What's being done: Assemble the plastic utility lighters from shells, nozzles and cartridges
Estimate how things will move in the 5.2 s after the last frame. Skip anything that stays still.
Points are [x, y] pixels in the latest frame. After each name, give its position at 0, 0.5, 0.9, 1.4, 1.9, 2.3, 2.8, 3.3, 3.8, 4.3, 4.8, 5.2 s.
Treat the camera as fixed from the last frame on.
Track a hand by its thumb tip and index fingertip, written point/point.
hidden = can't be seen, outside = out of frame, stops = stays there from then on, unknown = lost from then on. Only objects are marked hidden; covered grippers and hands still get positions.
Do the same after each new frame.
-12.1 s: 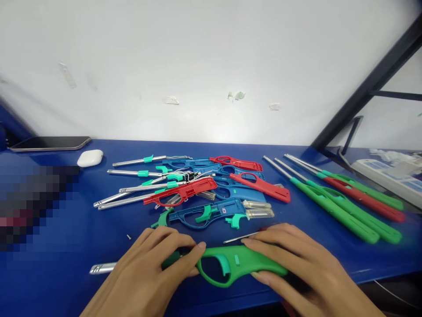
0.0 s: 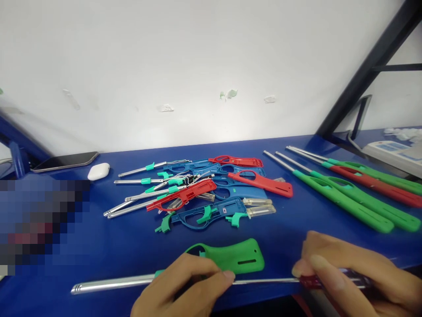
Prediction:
green lighter shell cover: [224, 257] [224, 257] [213, 261] [205, 262] [204, 261] [204, 260] [207, 260] [208, 259] [209, 259] [211, 258] stops
green lighter body with metal nozzle: [196, 264] [196, 264] [190, 267] [178, 266] [178, 266] [177, 265] [180, 265] [181, 265] [183, 264] stops
screwdriver with purple and red handle: hidden hidden hidden [291, 235] [287, 232] [285, 236] [278, 230] [278, 245] [285, 226] [277, 235] [281, 234] [281, 233]

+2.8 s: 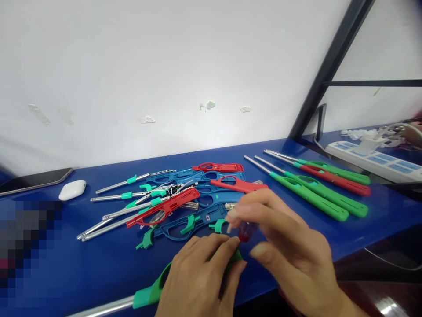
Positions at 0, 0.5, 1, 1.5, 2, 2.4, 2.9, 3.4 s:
screwdriver with purple and red handle: [245, 232] [244, 247] [251, 228] [245, 236] [250, 235] [250, 234] [249, 236] [248, 240]
left hand: [237, 252]/[242, 248] [234, 252]/[239, 256] [235, 252]/[241, 242] [230, 255]/[239, 240] stops
right hand: [242, 239]/[233, 219] [239, 251]/[239, 240] [251, 232]/[237, 213] [251, 237]/[233, 221] [245, 235]/[238, 223] [252, 231]/[233, 219] [246, 240]/[239, 226] [253, 234]/[243, 230]

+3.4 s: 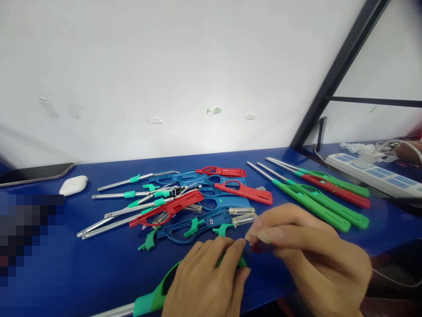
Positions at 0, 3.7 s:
green lighter shell cover: [202, 276] [298, 196]
green lighter body with metal nozzle: [171, 289] [289, 191]
screwdriver with purple and red handle: [256, 246] [266, 230]
left hand: [240, 261]/[245, 243] [134, 235]/[137, 213]
right hand: [264, 239]/[261, 233] [280, 196]/[270, 189]

